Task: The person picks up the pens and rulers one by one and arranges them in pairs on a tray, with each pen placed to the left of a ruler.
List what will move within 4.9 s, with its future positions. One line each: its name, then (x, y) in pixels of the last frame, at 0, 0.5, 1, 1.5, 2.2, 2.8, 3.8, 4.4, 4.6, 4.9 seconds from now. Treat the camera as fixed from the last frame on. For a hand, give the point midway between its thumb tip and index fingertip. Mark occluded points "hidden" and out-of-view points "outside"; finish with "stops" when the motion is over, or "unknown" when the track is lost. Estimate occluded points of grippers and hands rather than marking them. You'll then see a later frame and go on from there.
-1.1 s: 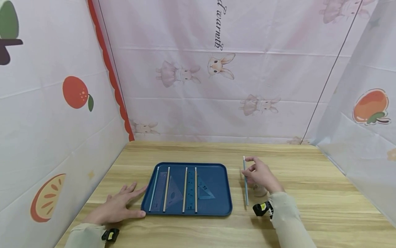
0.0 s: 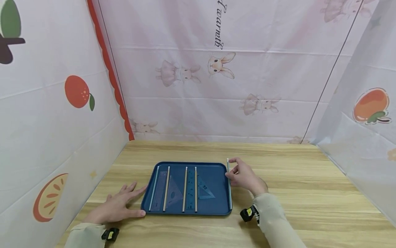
light blue pencil: (230, 184) (223, 186) (218, 187) (215, 189) stops
right hand: (225, 168) (218, 170) (213, 171) (209, 173) (208, 176) (206, 176) (217, 173) (223, 173) (225, 174) (229, 174)

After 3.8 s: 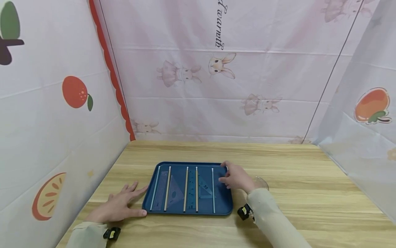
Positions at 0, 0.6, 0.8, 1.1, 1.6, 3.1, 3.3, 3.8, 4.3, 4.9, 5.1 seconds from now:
right hand: (218, 173) (224, 173) (226, 174) (229, 174) (234, 175) (254, 178) (255, 181) (255, 185) (255, 184) (258, 179) (259, 178)

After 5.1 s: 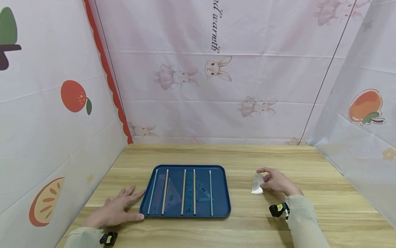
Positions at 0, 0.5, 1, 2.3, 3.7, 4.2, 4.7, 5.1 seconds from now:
clear plastic protractor: (258, 183) (258, 182) (253, 181) (247, 179) (234, 180) (226, 180) (221, 182) (219, 184)
right hand: (256, 179) (257, 178) (251, 174) (247, 173) (233, 171) (226, 172) (221, 175) (218, 177)

